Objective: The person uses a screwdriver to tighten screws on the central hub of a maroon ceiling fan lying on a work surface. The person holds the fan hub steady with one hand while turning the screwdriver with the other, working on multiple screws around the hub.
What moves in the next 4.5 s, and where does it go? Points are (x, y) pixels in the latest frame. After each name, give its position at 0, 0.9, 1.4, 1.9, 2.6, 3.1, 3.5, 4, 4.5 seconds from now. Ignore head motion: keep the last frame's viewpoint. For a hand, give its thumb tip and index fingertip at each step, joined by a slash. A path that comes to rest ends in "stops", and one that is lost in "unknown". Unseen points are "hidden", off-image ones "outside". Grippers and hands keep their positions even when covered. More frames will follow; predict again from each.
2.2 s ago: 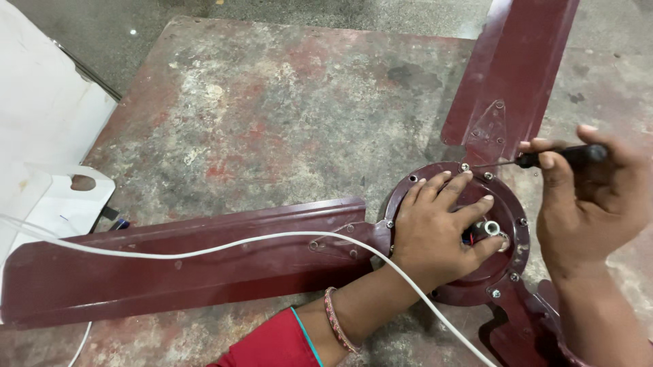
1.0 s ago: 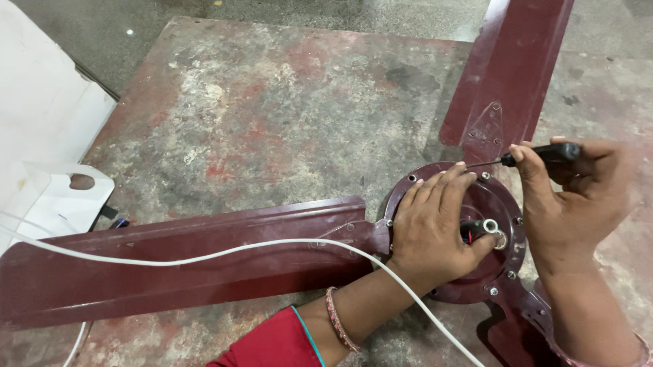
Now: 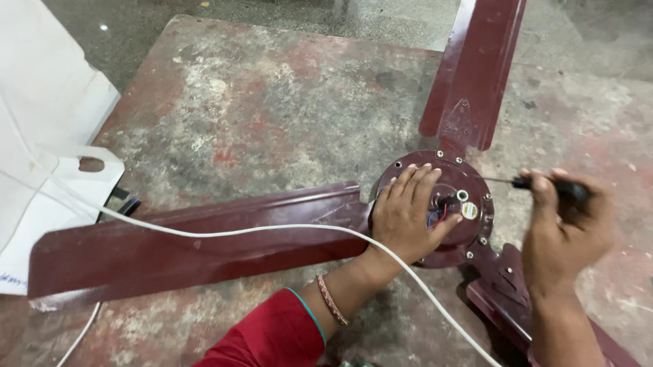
black-handled screwdriver: (527, 182) (416, 227) (396, 196) (400, 191) (394, 192) (413, 201) (410, 195) (420, 195) (428, 192)
maroon three-blade ceiling fan: (434, 208) (427, 211) (422, 208) (423, 209) (417, 206) stops
left hand: (457, 218)/(435, 168) (404, 238)/(368, 187) (399, 238)/(367, 195) (401, 236)/(367, 194) (397, 236)/(365, 191) (400, 238)/(370, 203) (401, 235)/(370, 198) (400, 235)/(371, 208) (400, 237)/(370, 205)
right hand: (544, 179)/(559, 180) (424, 227)/(433, 212) (404, 191)/(413, 172) (410, 181)/(425, 172) (428, 221)/(402, 183) (426, 231)/(445, 219) (432, 207)/(419, 194) (432, 199)/(437, 197) (426, 189)/(446, 194)

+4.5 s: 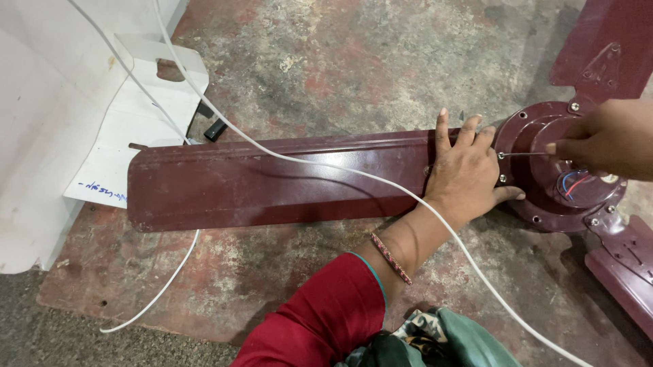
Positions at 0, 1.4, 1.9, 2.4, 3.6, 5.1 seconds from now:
black-handled screwdriver: (543, 154) (531, 156) (521, 161) (527, 164) (546, 186) (528, 184)
maroon three-blade ceiling fan: (558, 166) (555, 170) (554, 170) (546, 171) (561, 170) (549, 170)
left hand: (523, 200)/(483, 161) (521, 203)/(483, 181) (522, 203)/(487, 166) (518, 207)/(478, 188) (524, 204)/(484, 157) (516, 205)/(478, 164)
right hand: (543, 151)/(566, 159) (543, 154)/(540, 157) (559, 187)/(556, 171) (544, 181)/(547, 174) (575, 218)/(564, 204) (540, 192)/(551, 196)

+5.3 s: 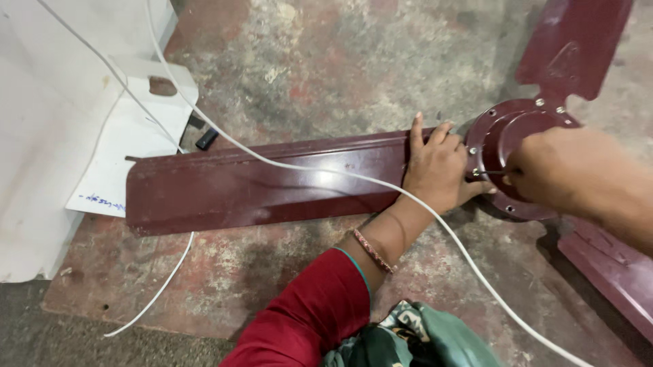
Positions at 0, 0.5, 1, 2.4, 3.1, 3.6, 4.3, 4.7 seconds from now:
black-handled screwdriver: (506, 172) (542, 199) outside (622, 205) (588, 218) (590, 224) (587, 226) (575, 229)
maroon three-blade ceiling fan: (524, 159) (545, 155) (582, 141) (526, 147) (522, 144) stops
left hand: (492, 192)/(461, 152) (495, 186)/(470, 132) (542, 192)/(537, 128) (539, 153)/(530, 136) (540, 153)/(532, 135) (543, 151)/(534, 135) (547, 153)/(538, 137) (546, 154)/(542, 132)
right hand: (522, 183)/(534, 183) (556, 227)/(551, 199) outside (629, 212)/(647, 204) (602, 223)/(611, 218) (609, 233)/(612, 226) (617, 252)/(604, 220) (613, 252)/(583, 227)

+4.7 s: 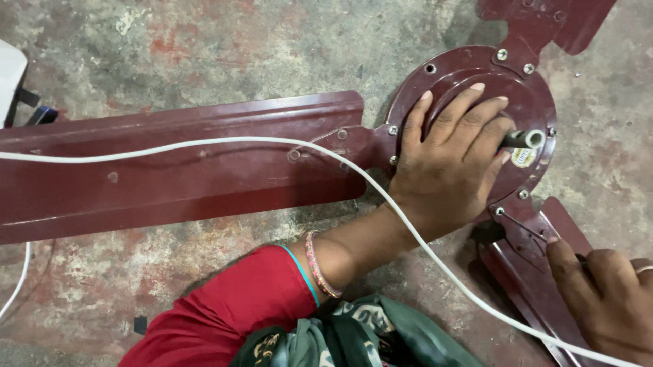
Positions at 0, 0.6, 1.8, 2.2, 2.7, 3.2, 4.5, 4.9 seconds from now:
black-handled screwdriver: (545, 240) (562, 239) (578, 225) (577, 220) (581, 211) (596, 212) (602, 84) (603, 79)
right hand: (585, 275)/(555, 239) (573, 263)/(568, 238) (582, 251)/(584, 232) (581, 248)/(583, 231) (585, 232)/(586, 220) (599, 222)/(598, 213) (607, 102)/(613, 83) (608, 93)/(614, 77)

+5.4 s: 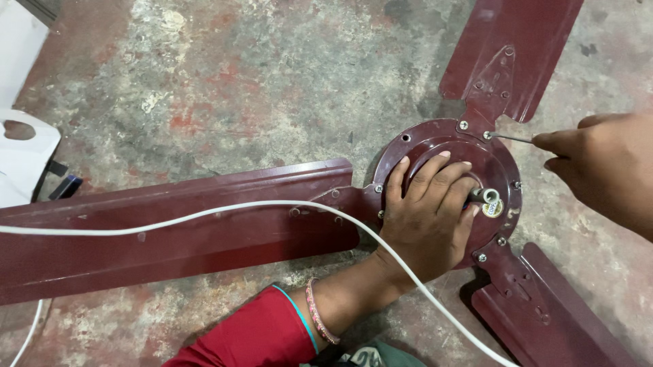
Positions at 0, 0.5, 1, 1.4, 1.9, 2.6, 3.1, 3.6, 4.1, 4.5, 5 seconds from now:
black-handled screwdriver: (531, 142) (520, 136) (536, 139) (544, 142) (505, 135) (510, 128) (511, 175) (609, 269) (593, 202) (582, 196) (574, 196)
maroon three-blade ceiling fan: (448, 194) (444, 196) (438, 197) (435, 198) (437, 198) (434, 195) (443, 205) (442, 195) (434, 190) stops
left hand: (476, 211)/(473, 182) (472, 209)/(468, 180) (462, 201)/(466, 173) (466, 209)/(465, 179) (462, 214)/(461, 185) (457, 206)/(461, 182) (459, 214)/(464, 183) (491, 264)/(517, 247) (481, 282)/(489, 252) (481, 282)/(487, 252) (483, 285)/(484, 256)
right hand: (548, 166)/(541, 139) (534, 151)/(530, 139) (544, 157)/(546, 146) (541, 159)/(542, 146) (521, 152)/(517, 134) (511, 146)/(513, 131) (525, 202)/(520, 174) (608, 287)/(621, 280) (614, 216)/outside (607, 224)/(614, 210) (600, 204)/(622, 197)

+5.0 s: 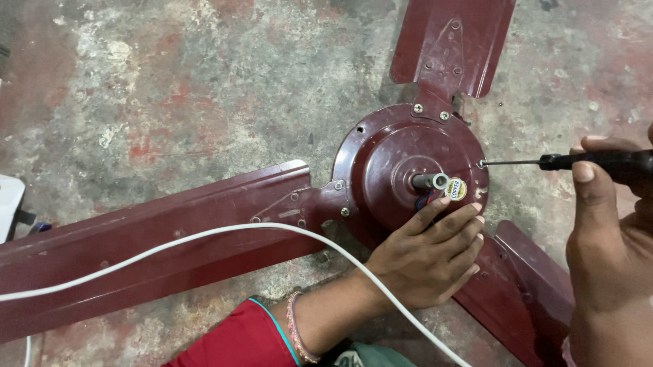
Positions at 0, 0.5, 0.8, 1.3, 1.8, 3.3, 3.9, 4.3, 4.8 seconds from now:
black-handled screwdriver: (556, 162) (551, 165) (558, 160) (558, 152) (558, 149) (564, 158) (577, 148) (581, 147) (575, 158)
maroon three-blade ceiling fan: (411, 180) (411, 181) (411, 180) (413, 182) (412, 183) (415, 190) (413, 188) (415, 188) (418, 192)
right hand: (586, 167)/(608, 155) (593, 190)/(597, 174) (611, 173)/(632, 142) (578, 141)/(641, 116) (593, 139)/(632, 128) (585, 132)/(649, 140) (638, 135)/outside (603, 121)/outside (630, 124)/outside

